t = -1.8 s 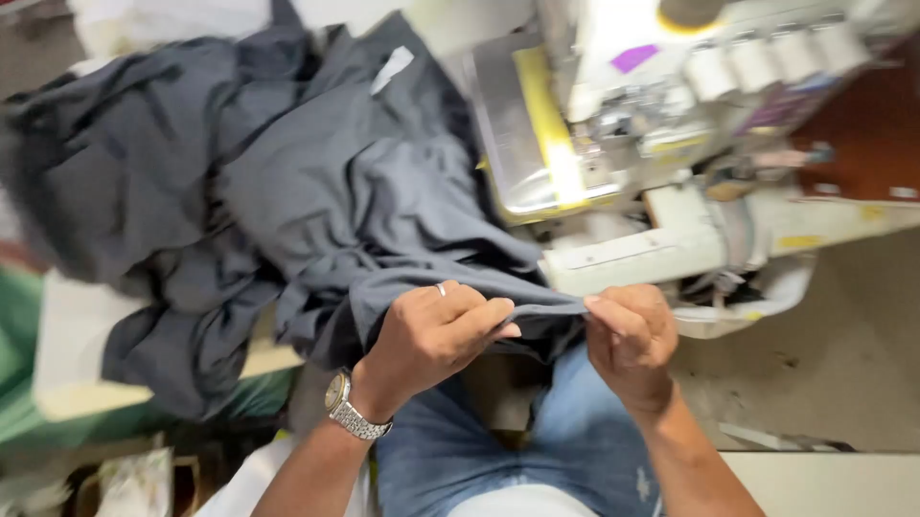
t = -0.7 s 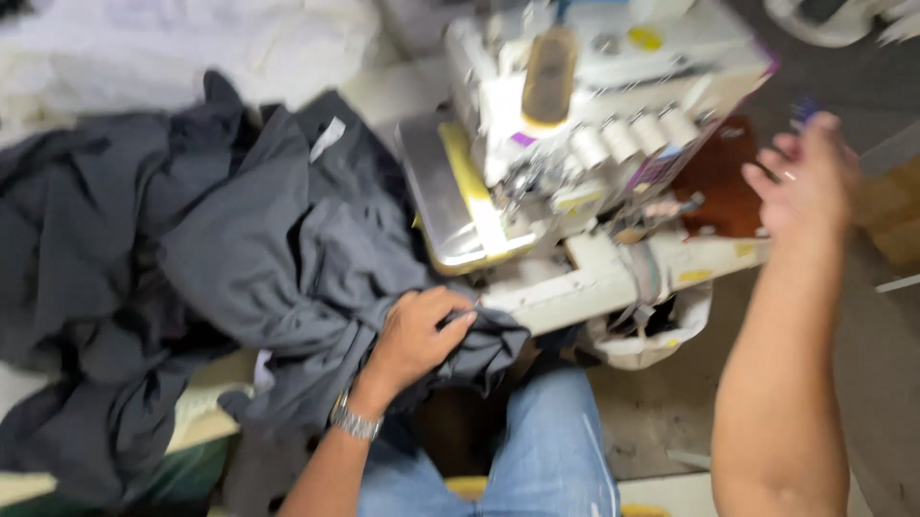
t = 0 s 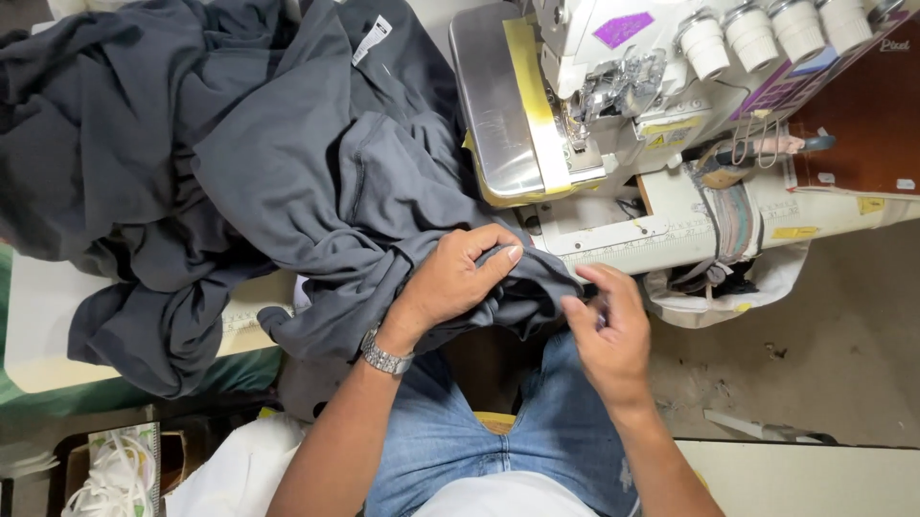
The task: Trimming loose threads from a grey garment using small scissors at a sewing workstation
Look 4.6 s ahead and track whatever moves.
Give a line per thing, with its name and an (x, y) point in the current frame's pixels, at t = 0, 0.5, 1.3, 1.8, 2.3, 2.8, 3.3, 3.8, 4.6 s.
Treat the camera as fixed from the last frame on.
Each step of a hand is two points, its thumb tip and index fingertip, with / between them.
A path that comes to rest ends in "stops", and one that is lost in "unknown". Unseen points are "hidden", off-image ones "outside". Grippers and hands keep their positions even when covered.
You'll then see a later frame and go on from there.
grey garment: (359, 180) (354, 186) (350, 198) (348, 195) (346, 197) (349, 197) (351, 196) (353, 189) (346, 188)
small thread snips: (598, 310) (604, 279) (580, 328) (575, 300) (558, 272) (564, 272) (566, 299) (619, 276) (605, 297)
left hand: (519, 248)/(528, 252) (505, 309)/(514, 280) (473, 311)/(472, 297) (491, 312)/(500, 299) (462, 291)/(479, 280) (461, 300)/(475, 304) (474, 283)/(483, 303) (500, 294)/(523, 298) (526, 283)/(543, 291)
right hand: (566, 296)/(582, 264) (576, 267)/(574, 256) (541, 312)/(561, 291) (550, 279)/(540, 293) (534, 271)/(527, 289) (538, 267)/(533, 288) (524, 307)/(524, 309) (575, 278)/(584, 267) (557, 291)/(563, 269)

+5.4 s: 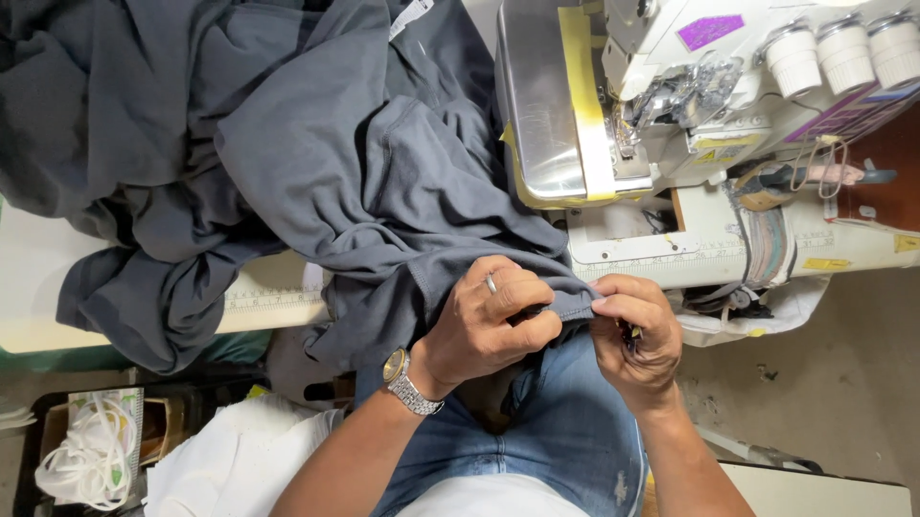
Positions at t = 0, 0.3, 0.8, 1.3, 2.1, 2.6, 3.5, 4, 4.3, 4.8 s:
grey garment: (377, 175) (383, 166) (389, 152) (382, 162) stops
small thread snips: (630, 336) (674, 307) (687, 272) (653, 257) (646, 268) (616, 314) (602, 281) (599, 279) (590, 267) (599, 281)
left hand: (545, 307)/(555, 323) (588, 270)/(595, 287) (607, 227)/(608, 231) (570, 239)/(580, 224) (575, 266)/(579, 278) (573, 243)/(579, 242) (567, 234)/(577, 245) (565, 238)/(571, 252) stops
right hand: (589, 302)/(594, 307) (642, 263)/(648, 274) (648, 244)/(658, 237) (610, 263)/(601, 258) (601, 267)/(599, 269) (625, 283)/(596, 273) (585, 276)/(578, 274) (578, 276)/(578, 270) (583, 271)/(574, 271) (580, 279)/(574, 265)

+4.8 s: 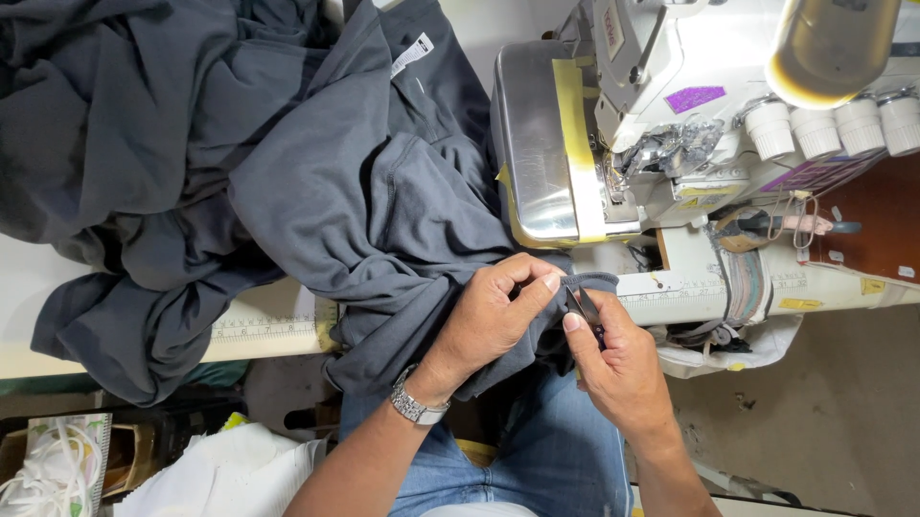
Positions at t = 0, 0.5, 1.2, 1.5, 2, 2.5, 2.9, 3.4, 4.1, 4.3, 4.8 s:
small thread snips: (589, 320) (584, 318) (623, 325) (630, 324) (626, 357) (616, 360) (584, 332) (583, 327) (583, 328) (582, 327) (576, 314)
left hand: (555, 279)/(562, 290) (557, 278)/(559, 298) (546, 283)/(554, 286) (579, 327)/(573, 302) (561, 341)/(567, 331) (560, 297)/(564, 301) (560, 293)/(570, 299) (556, 294)/(567, 296) (557, 294)/(567, 298) (557, 295)/(567, 299) (559, 303)/(567, 303)
right hand: (571, 318)/(565, 303) (568, 317)/(564, 305) (602, 306)/(594, 304) (595, 309)/(609, 303) (598, 345)/(615, 343) (622, 335)/(611, 324) (575, 329)/(562, 314) (570, 321)/(561, 314) (569, 327)/(559, 316) (566, 325)/(559, 314) (573, 319)/(558, 325)

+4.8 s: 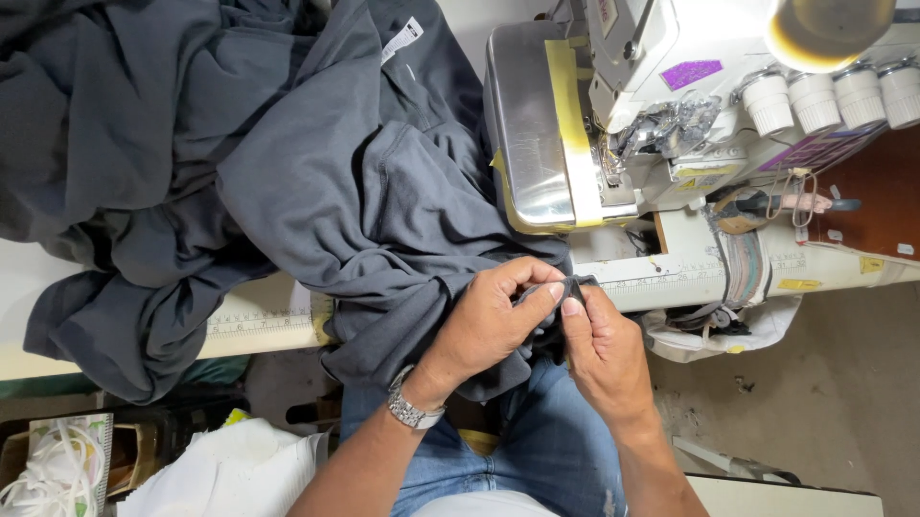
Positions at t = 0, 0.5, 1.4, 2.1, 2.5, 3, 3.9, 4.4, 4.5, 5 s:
small thread snips: (574, 299) (618, 291) (584, 324) (583, 323) (578, 322) (589, 322) (612, 321) (730, 314) (751, 312) (632, 320)
left hand: (556, 288)/(565, 288) (549, 287)/(560, 288) (552, 280)/(553, 303) (551, 282)/(548, 303) (550, 286)/(549, 305) (542, 290)/(560, 284) (550, 317)/(554, 313) (539, 301)/(540, 303) (548, 300)/(550, 295) (543, 288)/(543, 305)
right hand: (571, 304)/(556, 311) (588, 282)/(602, 251) (573, 316)/(559, 309) (570, 313)/(558, 315) (565, 322)/(559, 324) (539, 360)/(539, 364) (573, 312)/(569, 325) (713, 288)/(692, 292) (726, 277)/(722, 287) (625, 302)/(622, 275)

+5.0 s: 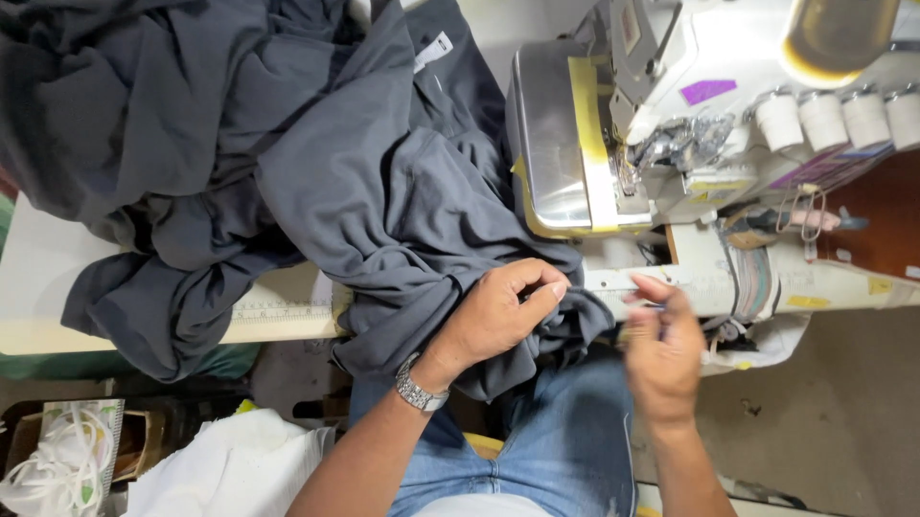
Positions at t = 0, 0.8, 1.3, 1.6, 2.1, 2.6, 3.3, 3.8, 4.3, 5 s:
grey garment: (398, 197) (398, 189) (399, 189) (400, 189) (397, 193) (398, 194) (398, 202) (398, 200) (412, 198) (422, 199)
small thread snips: (644, 325) (592, 327) (587, 325) (588, 323) (581, 321) (594, 309) (614, 290) (603, 301) (704, 274) (845, 236)
left hand: (561, 286)/(560, 303) (562, 280)/(565, 301) (561, 281)/(564, 301) (562, 285)/(562, 305) (555, 297)/(570, 290) (557, 290)/(570, 281) (555, 309)/(559, 259) (547, 309)/(549, 237) (536, 304)/(546, 303) (547, 297)/(551, 289)
right hand: (638, 306)/(636, 281) (582, 321)/(569, 314) (574, 319)/(561, 313) (574, 318)/(565, 316) (573, 320)/(564, 327) (542, 413)/(534, 417) (585, 293)/(581, 301) (570, 286)/(567, 287) (673, 314)/(672, 317) (700, 336)/(689, 331)

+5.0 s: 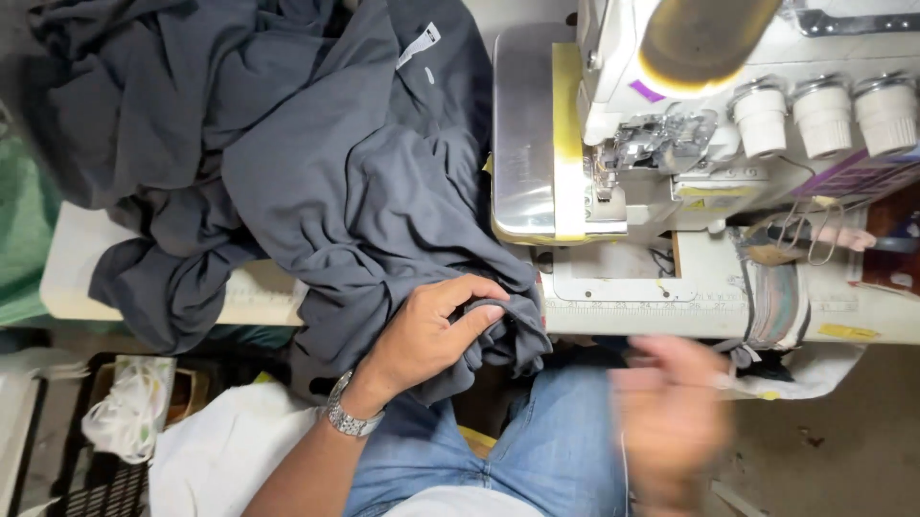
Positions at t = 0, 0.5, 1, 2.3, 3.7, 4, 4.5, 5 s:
grey garment: (367, 201) (352, 246) (256, 195) (353, 233) (337, 240) (333, 241) (315, 251) (297, 269)
left hand: (495, 309)/(504, 300) (390, 360)/(400, 341) unknown
right hand: (672, 365)/(668, 357) (534, 340)/(518, 327) (392, 175)/(393, 137) (511, 332)/(478, 338) (500, 338)/(498, 330) (488, 347)/(490, 329) (471, 400)/(459, 380) (430, 393)/(423, 382)

